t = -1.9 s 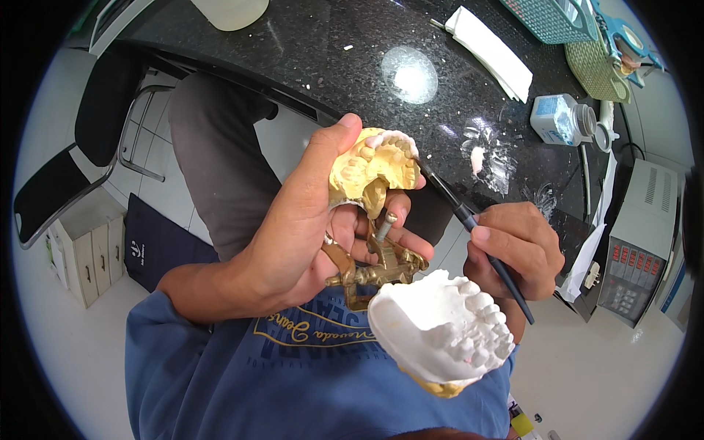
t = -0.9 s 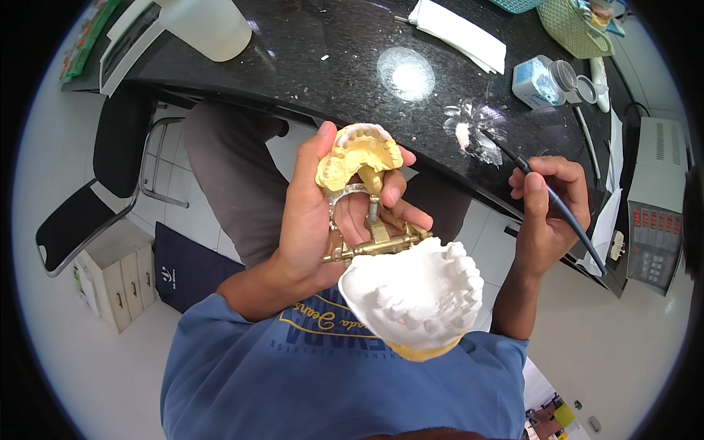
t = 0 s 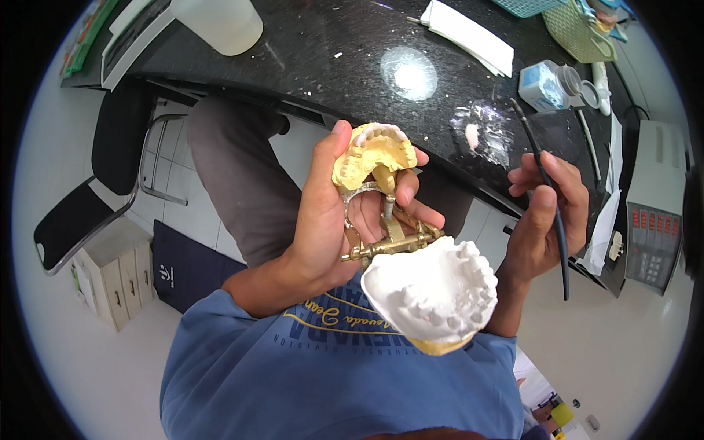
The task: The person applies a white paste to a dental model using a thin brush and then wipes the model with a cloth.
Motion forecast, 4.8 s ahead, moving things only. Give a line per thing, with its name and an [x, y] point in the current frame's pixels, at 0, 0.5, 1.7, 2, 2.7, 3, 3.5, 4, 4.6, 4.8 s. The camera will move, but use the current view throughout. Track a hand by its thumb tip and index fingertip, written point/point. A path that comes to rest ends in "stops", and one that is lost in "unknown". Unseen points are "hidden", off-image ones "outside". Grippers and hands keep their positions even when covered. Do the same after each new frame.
brass articulator with yellow and white dental casts: [396, 240] [426, 243] [423, 225] [427, 225] [418, 123] [444, 102] [306, 123] [274, 112] [260, 127] [254, 132]
thin black brush: [549, 192] [523, 239] [522, 269] [525, 270] [647, 111] hidden hidden hidden outside [525, 24]
left hand: [336, 123]/[424, 158] [316, 136]/[424, 150] [384, 331]/[379, 220] [373, 340]/[381, 210] [241, 81]/[398, 73] [282, 8]/[479, 73] [210, 91]/[372, 68] [228, 122]/[315, 75] [278, 209]/[300, 78] [277, 197]/[285, 81]
right hand: [545, 185]/[543, 154] [507, 337]/[514, 223] [480, 281]/[534, 175] [486, 274]/[537, 172] [596, 90]/outside outside unknown

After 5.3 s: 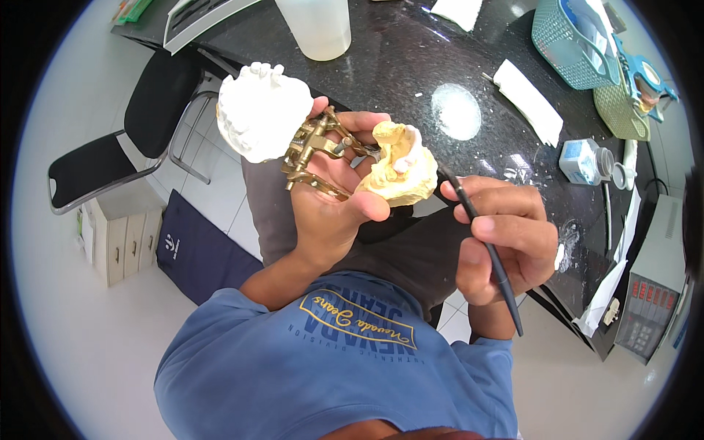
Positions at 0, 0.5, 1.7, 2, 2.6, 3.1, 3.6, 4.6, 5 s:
thin black brush: [484, 242] [478, 233] [475, 233] [474, 234] [473, 231] [474, 233] [472, 232] [468, 230] [467, 228]
left hand: [379, 211]/[325, 94] [391, 227]/[318, 91] unknown
right hand: [456, 233]/[486, 216] [442, 223]/[474, 208] [440, 222]/[470, 208] [436, 224]/[465, 208] [436, 229]/[474, 209] [433, 230]/[470, 212] [434, 229]/[470, 211] [424, 224]/[460, 206] [424, 219]/[460, 204]

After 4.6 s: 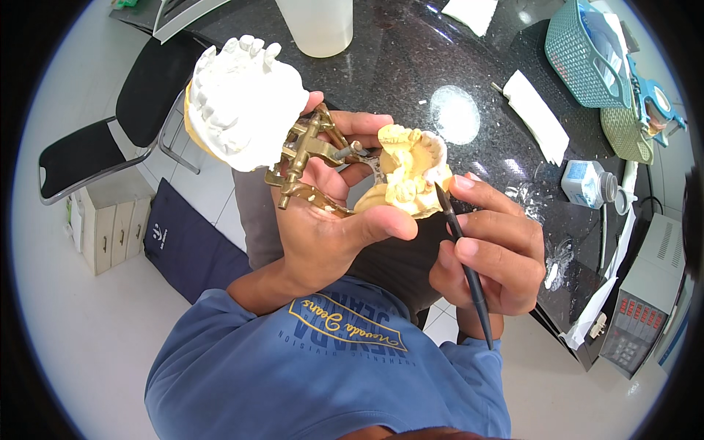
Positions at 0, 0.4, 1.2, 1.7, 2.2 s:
right hand: [418, 246]/[459, 233] [419, 241]/[459, 231] [422, 241]/[462, 230] [426, 239]/[466, 227] [432, 234]/[475, 223]

